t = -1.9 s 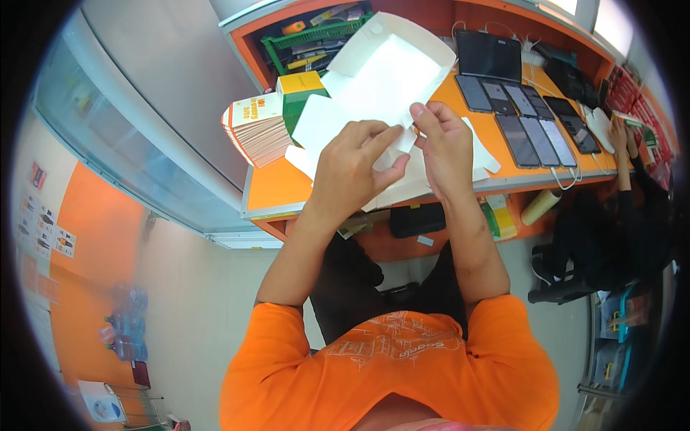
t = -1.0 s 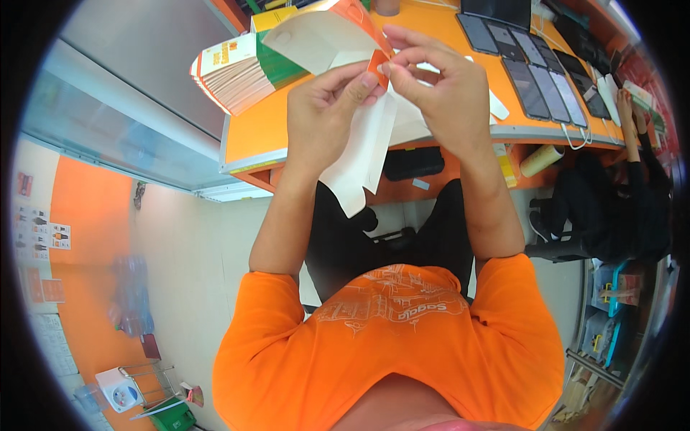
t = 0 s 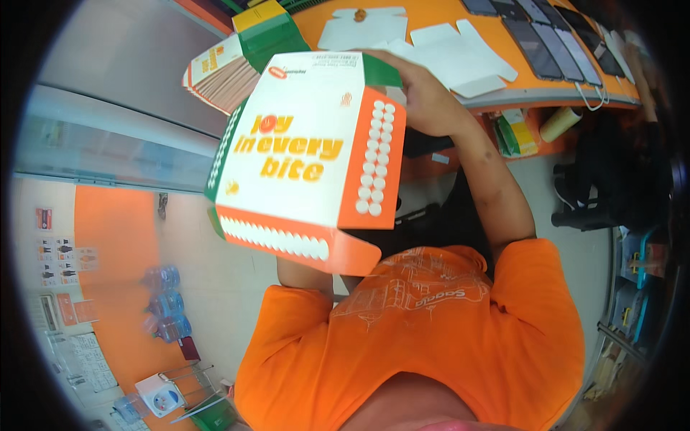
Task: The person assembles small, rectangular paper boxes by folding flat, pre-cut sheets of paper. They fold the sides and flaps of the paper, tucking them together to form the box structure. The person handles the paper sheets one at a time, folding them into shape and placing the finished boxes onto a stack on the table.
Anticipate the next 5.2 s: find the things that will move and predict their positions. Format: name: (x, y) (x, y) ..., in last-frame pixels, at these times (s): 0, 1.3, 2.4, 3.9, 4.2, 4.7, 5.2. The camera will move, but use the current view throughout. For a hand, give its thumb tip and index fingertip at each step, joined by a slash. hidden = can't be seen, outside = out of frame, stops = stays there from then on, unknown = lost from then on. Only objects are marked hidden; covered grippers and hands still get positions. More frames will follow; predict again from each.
printed paper food box: (307, 151) (310, 79) (296, 110) (319, 105) (322, 117) (327, 108) (322, 114)
left hand: (246, 117)/(284, 71) (304, 60)/(302, 51) (333, 84)/(325, 64) (278, 48)/(288, 46) (278, 46)/(290, 45) (330, 86)/(321, 72) (333, 91)/(330, 81)
right hand: (367, 113)/(351, 55) (354, 98)/(356, 79) (355, 77)/(354, 68) (351, 72)/(344, 45) (345, 78)/(342, 54) (348, 74)/(338, 63) (346, 91)/(338, 79)

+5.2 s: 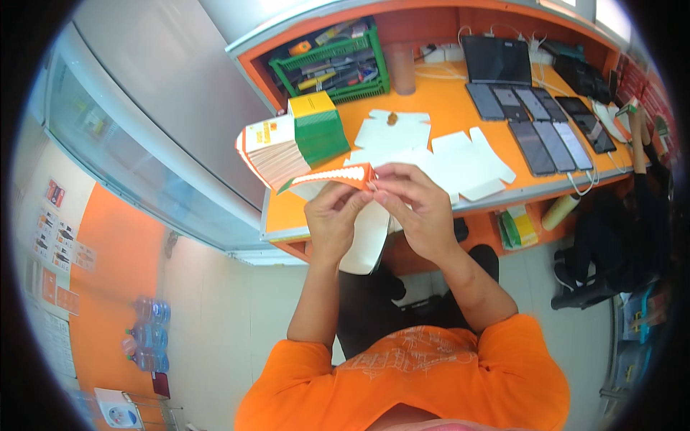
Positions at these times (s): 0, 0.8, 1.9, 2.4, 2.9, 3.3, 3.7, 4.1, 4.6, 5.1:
printed paper food box: (358, 210) (402, 189) (375, 178) (363, 178) (360, 180) (359, 164) (372, 203) (393, 244) (387, 271) (393, 270)
left hand: (367, 192)/(366, 183) (426, 296)/(434, 271) (356, 182)/(351, 179) (352, 191)/(360, 185) (355, 194)/(359, 193) (354, 188)/(322, 164) (316, 178)/(322, 170) (345, 193)/(352, 205) (348, 209)/(364, 228) (352, 209)/(373, 233)
right hand: (380, 196)/(375, 185) (395, 150)/(387, 141) (382, 187)/(379, 184) (373, 192)/(370, 189) (370, 197)/(369, 189) (376, 174)/(384, 154) (386, 158)/(381, 134) (389, 167)/(399, 193) (389, 199)/(410, 224) (404, 188)/(414, 216)

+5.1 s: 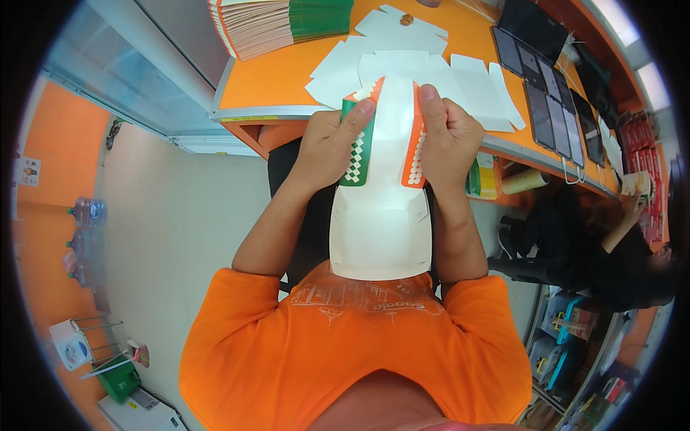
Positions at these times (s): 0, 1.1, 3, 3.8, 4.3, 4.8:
printed paper food box: (383, 183) outside (302, 10) (306, 10) (302, 15) (299, 21)
left hand: (352, 94)/(366, 131) outside outside outside (285, 2)/outside (285, 1)/(281, 6)
right hand: (428, 91)/(423, 127) outside outside outside outside outside

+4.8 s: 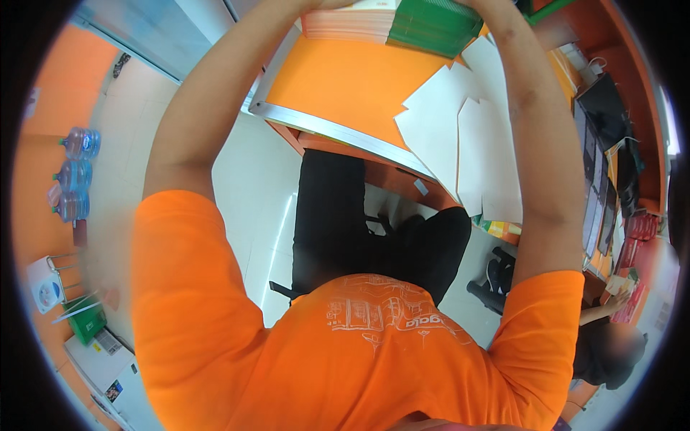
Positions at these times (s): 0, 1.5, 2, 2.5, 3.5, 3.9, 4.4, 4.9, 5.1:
printed paper food box: (394, 5) outside stops
printed paper food box: (480, 145) (495, 147) (491, 145) (525, 162) (529, 195) (551, 133) (531, 136) (520, 126) (515, 122)
left hand: outside (484, 214)/(482, 177) (500, 180)/(492, 160) (569, 152)/(551, 135) (551, 231)/(564, 210) (583, 176)/(575, 133) (572, 187)/(567, 170) (564, 186)/(563, 155) (564, 195)/(566, 161)
right hand: outside (514, 201)/(509, 188) (527, 184)/(522, 171) (591, 202)/(600, 190) (557, 224)/(576, 217) (578, 226)/(611, 241) (588, 219)/(603, 212) (578, 224)/(599, 213) (576, 229)/(600, 211)

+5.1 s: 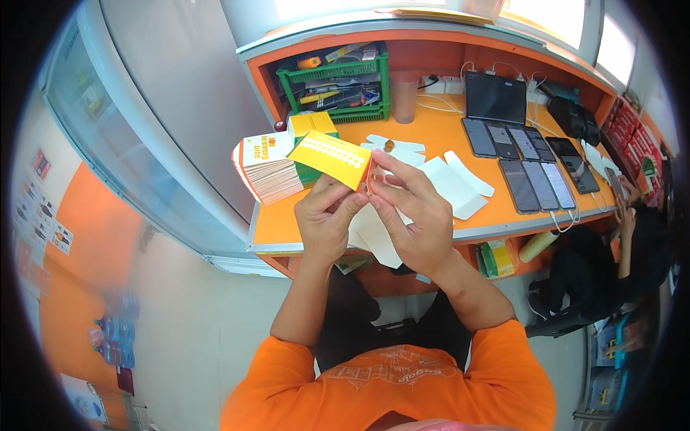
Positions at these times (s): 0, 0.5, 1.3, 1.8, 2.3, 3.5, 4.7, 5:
printed paper food box: (356, 185) (362, 184) (354, 192) (365, 167) (385, 160) (374, 197) (327, 243) (318, 220)
left hand: (367, 195)/(360, 180) (376, 196)/(368, 181) (371, 201)/(361, 179) (361, 180)/(354, 165) (420, 203)/(413, 175) (393, 189)/(392, 178) (306, 213)/(331, 189) (349, 212)/(338, 183)
right hand: (375, 201)/(371, 181) (386, 189)/(391, 179) (385, 208)/(377, 189) (373, 216)/(389, 188) (431, 158)/(421, 160) (402, 183)/(402, 176) (372, 217)/(379, 180) (356, 227)/(367, 189)

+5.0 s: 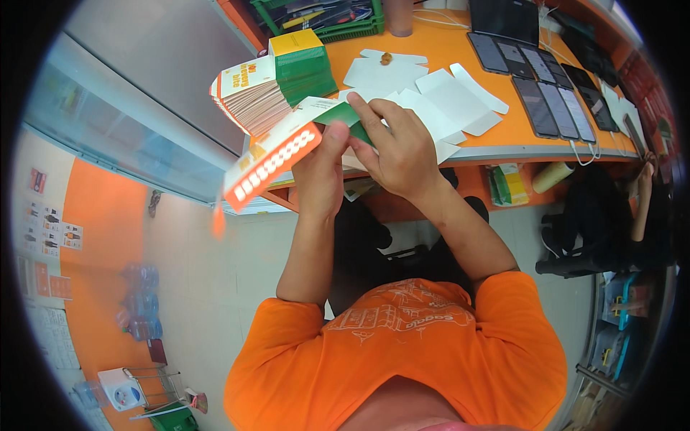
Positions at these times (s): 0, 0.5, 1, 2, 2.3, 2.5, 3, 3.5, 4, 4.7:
printed paper food box: (302, 140) (324, 125) (299, 163) (299, 168) (288, 158) (287, 144) (345, 123) (335, 127) (343, 139) (339, 134)
left hand: (336, 126)/(322, 96) (322, 110)/(313, 94) (326, 141)/(316, 122) (319, 147)/(313, 130) (314, 141)/(310, 125) (323, 140)/(315, 126) (362, 163)/(360, 156) (328, 104)/(320, 91) (347, 114)/(342, 105) (353, 118)/(349, 110)
right hand: (349, 145)/(356, 98) (373, 110)/(375, 95) (352, 132)/(351, 122) (351, 139)/(354, 129) (349, 150)/(338, 124) (350, 179)/(334, 149) (352, 123)/(366, 95) (361, 117)/(360, 94) (364, 109)/(357, 93) (367, 116)/(361, 100)

